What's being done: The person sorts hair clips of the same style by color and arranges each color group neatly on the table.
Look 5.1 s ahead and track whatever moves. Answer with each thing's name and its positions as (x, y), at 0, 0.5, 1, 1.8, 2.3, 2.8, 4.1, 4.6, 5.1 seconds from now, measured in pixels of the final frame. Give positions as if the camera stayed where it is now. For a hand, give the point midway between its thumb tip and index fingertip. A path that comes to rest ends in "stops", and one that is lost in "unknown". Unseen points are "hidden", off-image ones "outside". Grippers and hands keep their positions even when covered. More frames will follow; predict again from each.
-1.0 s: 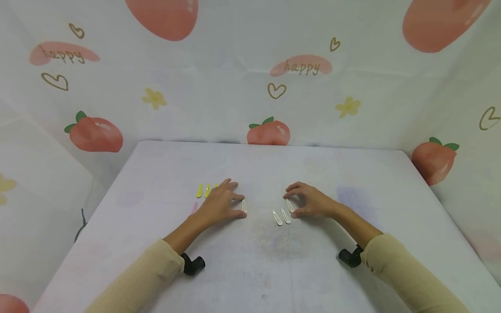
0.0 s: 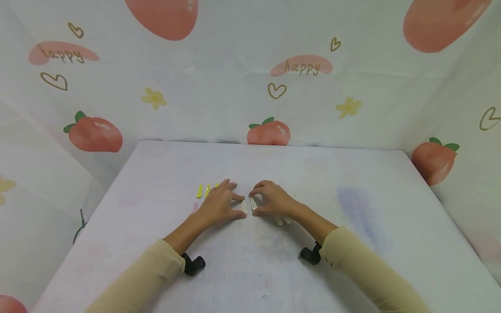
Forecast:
white hair clip: (287, 220) (287, 220) (287, 220) (268, 199) (264, 200) stops
white hair clip: (278, 220) (278, 220) (278, 220) (278, 220) (278, 220) (277, 218) (274, 200) stops
right hand: (249, 206) (251, 207) (281, 217) (266, 201) (262, 202) (272, 220) (270, 201) stops

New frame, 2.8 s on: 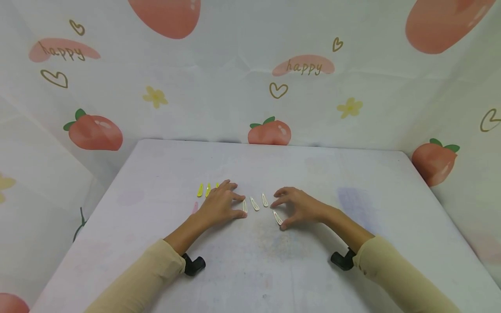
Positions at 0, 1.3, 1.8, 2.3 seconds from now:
white hair clip: (278, 218) (274, 199) stops
right hand: (273, 220) (270, 201) stops

